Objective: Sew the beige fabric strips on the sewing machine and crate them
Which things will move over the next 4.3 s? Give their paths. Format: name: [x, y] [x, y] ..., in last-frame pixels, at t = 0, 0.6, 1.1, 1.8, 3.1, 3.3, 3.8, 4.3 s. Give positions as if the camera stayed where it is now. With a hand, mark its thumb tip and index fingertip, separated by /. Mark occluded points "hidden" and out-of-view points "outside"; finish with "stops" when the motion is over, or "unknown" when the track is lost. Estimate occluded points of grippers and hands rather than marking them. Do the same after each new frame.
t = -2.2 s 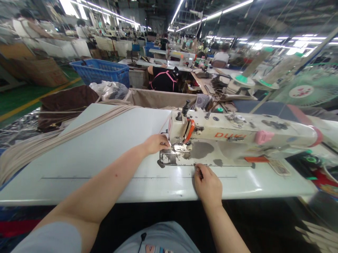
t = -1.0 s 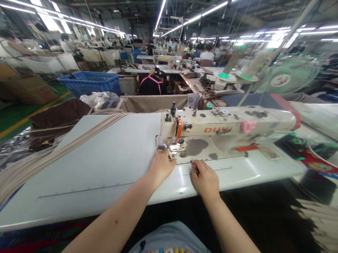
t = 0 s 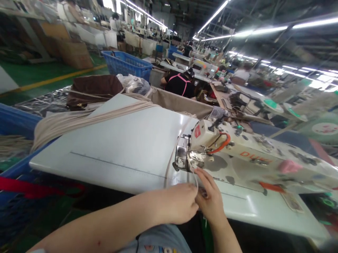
beige fabric strip: [168, 172] [157, 235] [163, 223] [162, 207] [162, 205] [161, 205] [161, 203] [172, 235]
small dark thread snips: [203, 188] [191, 190] [191, 188] [192, 193] [191, 195] [191, 195] [189, 194] hidden
left hand: [198, 207]/[197, 203] [181, 144]/[183, 145] [187, 138]/[189, 134] [185, 128]/[181, 125] [181, 157]/[179, 149] [181, 158]/[179, 150] [169, 142]/[170, 137] [170, 235]/[173, 248]
right hand: [197, 184]/[195, 170] [188, 182]/[184, 170] [188, 182]/[185, 169] [189, 183]/[186, 173] stops

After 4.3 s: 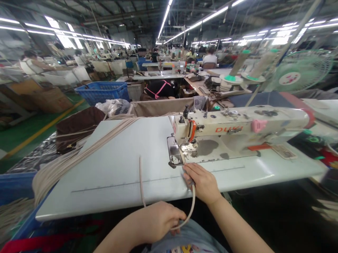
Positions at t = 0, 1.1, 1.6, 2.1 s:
beige fabric strip: [182, 224] [191, 204] [181, 192] [184, 189]
small dark thread snips: hidden hidden [245, 195] outside
left hand: [179, 225]/[186, 234] [182, 175]/[188, 164] [177, 168]/[182, 164] [178, 170]/[184, 165]
right hand: [186, 174]/[182, 167] [186, 174]/[183, 166] [239, 186]/[235, 184] outside

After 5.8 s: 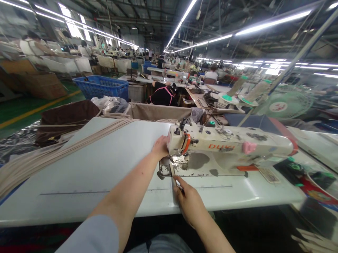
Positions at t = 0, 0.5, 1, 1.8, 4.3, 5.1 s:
beige fabric strip: hidden hidden [166, 135] [140, 150] hidden hidden
beige fabric strip: [173, 174] [172, 170] [173, 171] [172, 166] [168, 158] [171, 169]
small dark thread snips: [180, 186] [177, 181] [179, 182] [158, 178] [175, 184] [173, 189]
right hand: [177, 188]/[174, 177] [175, 181]/[173, 172] [176, 179]/[174, 171] [157, 167]/[153, 176] [174, 181]/[173, 167] [176, 188]/[174, 174]

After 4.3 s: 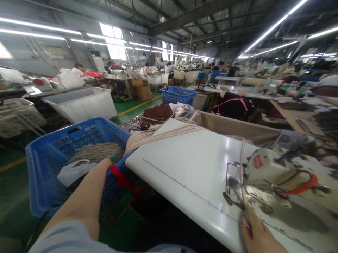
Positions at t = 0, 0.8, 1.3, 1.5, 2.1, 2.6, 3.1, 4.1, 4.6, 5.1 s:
beige fabric strip: [243, 186] [248, 202] [256, 239] [254, 225] [252, 201] [250, 170] [249, 161] [245, 176] [241, 170] [234, 152]
small dark thread snips: [247, 224] [243, 229] [272, 244] [274, 250] [274, 251] [274, 250] [273, 250] [273, 250] [274, 251] [274, 252]
left hand: [120, 155]/[116, 154] [230, 205]/[238, 197] [251, 228]/[248, 203] [251, 230]/[249, 203] [252, 234]/[251, 205] [251, 231]/[249, 203] [247, 217]/[246, 198] [238, 195]/[242, 191] [240, 180]/[245, 181] [238, 182]/[243, 182]
right hand: [246, 219]/[246, 201] [248, 232]/[247, 210] [275, 243]/[268, 229] [276, 247]/[267, 232] [277, 250]/[267, 234] [276, 249]/[266, 234] [277, 248]/[267, 233] [277, 249]/[269, 234] stops

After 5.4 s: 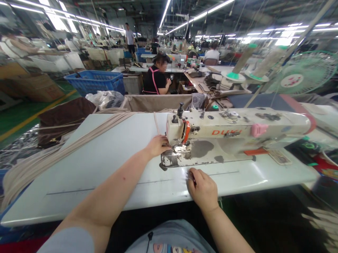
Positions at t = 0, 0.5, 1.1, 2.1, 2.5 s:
beige fabric strip: [157, 124] [152, 127] [154, 131] [139, 149] [148, 152]
left hand: [171, 148]/[171, 147] [168, 150]/[170, 151] [173, 156]/[173, 157] [176, 176]/[176, 164] [186, 180]/[179, 166]

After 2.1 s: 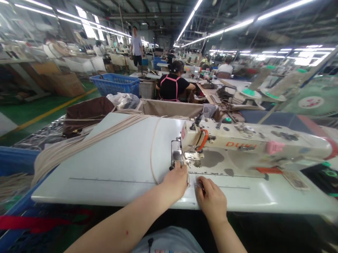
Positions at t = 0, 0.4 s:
beige fabric strip: [152, 151] [159, 155]
left hand: [185, 182]/[185, 170] [194, 189]/[188, 173]

